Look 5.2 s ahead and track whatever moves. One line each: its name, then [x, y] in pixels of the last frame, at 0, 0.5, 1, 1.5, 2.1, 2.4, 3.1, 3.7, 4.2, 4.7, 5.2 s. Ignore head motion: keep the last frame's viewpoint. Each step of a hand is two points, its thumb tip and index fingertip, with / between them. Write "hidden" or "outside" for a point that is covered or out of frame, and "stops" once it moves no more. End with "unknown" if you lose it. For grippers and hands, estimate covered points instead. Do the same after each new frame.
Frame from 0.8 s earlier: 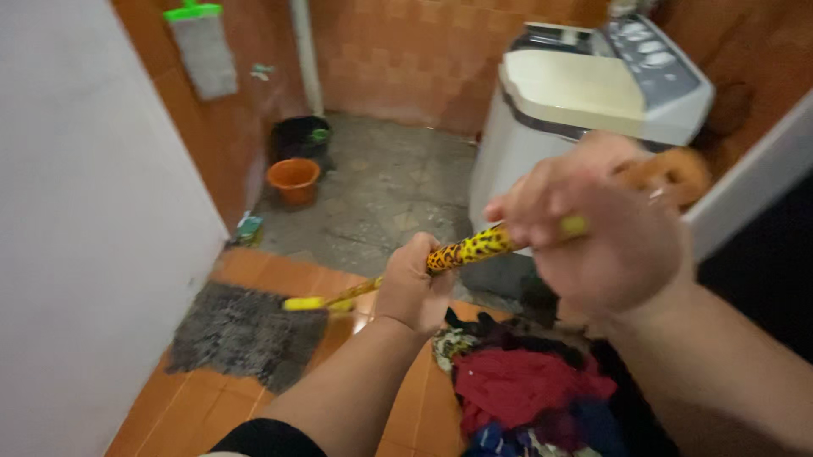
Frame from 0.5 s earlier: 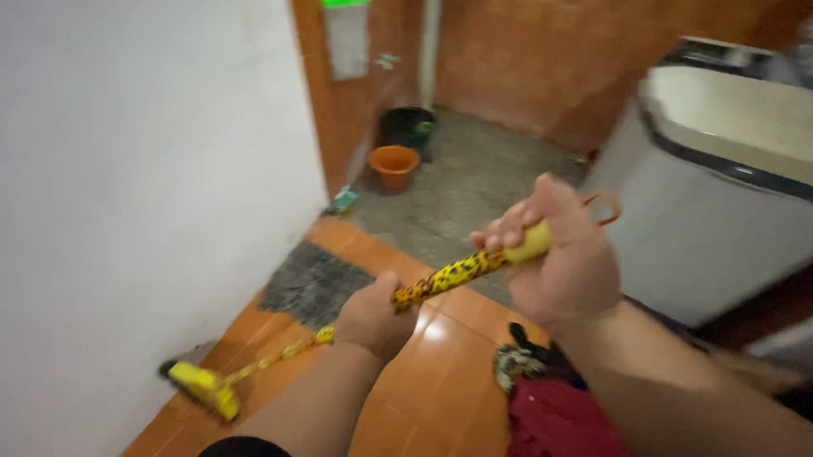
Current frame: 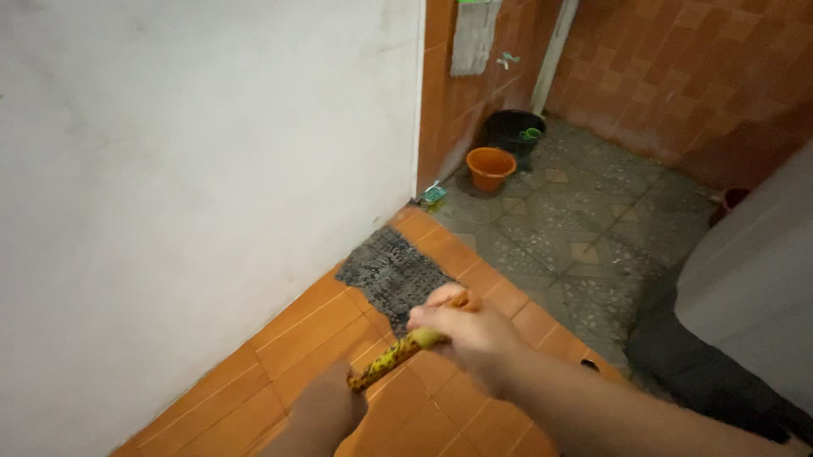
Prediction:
yellow leopard-print broom: [361, 380] [469, 305] [760, 321] [743, 253] [646, 140] [528, 99] [480, 50] [453, 0] outside outside outside
left hand: [360, 383]/[351, 381] [495, 313]/[476, 303] [738, 331]/[707, 314] [719, 255]/[719, 242] [648, 178]/[635, 175] [539, 132]/[541, 129] [496, 45]/[488, 57] outside [447, 50]/[439, 30] outside outside
right hand: [424, 308]/[432, 306] [600, 285]/[600, 288] outside outside [742, 35]/[756, 54] [605, 20]/[612, 32] [504, 57]/[503, 45] [455, 84]/[448, 76] outside outside outside

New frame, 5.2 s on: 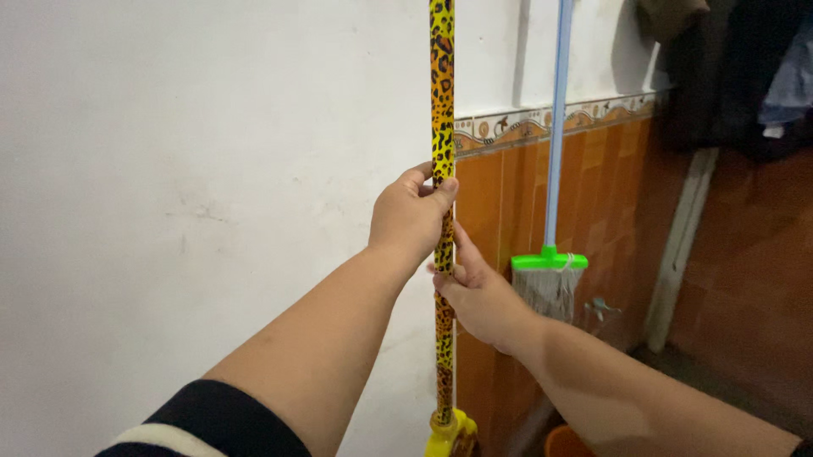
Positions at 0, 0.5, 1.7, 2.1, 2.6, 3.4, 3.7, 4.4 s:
yellow leopard-print broom: [443, 159] [449, 111] [444, 55] [438, 56] [445, 59] [433, 72] [428, 84] [440, 155]
left hand: [452, 186]/[434, 169] [458, 266]/[444, 238] [453, 184]/[445, 167] [452, 184]/[440, 168] [455, 187]/[443, 169] [447, 195]/[423, 166] [453, 211]/[412, 173] [464, 303]/[424, 266]
right hand: [436, 278]/[448, 220] [448, 195]/[452, 140] [447, 79]/[448, 40] [443, 81]/[437, 48] [449, 80]/[442, 44] [431, 127]/[437, 85] [430, 163]/[440, 108] [457, 287]/[457, 253]

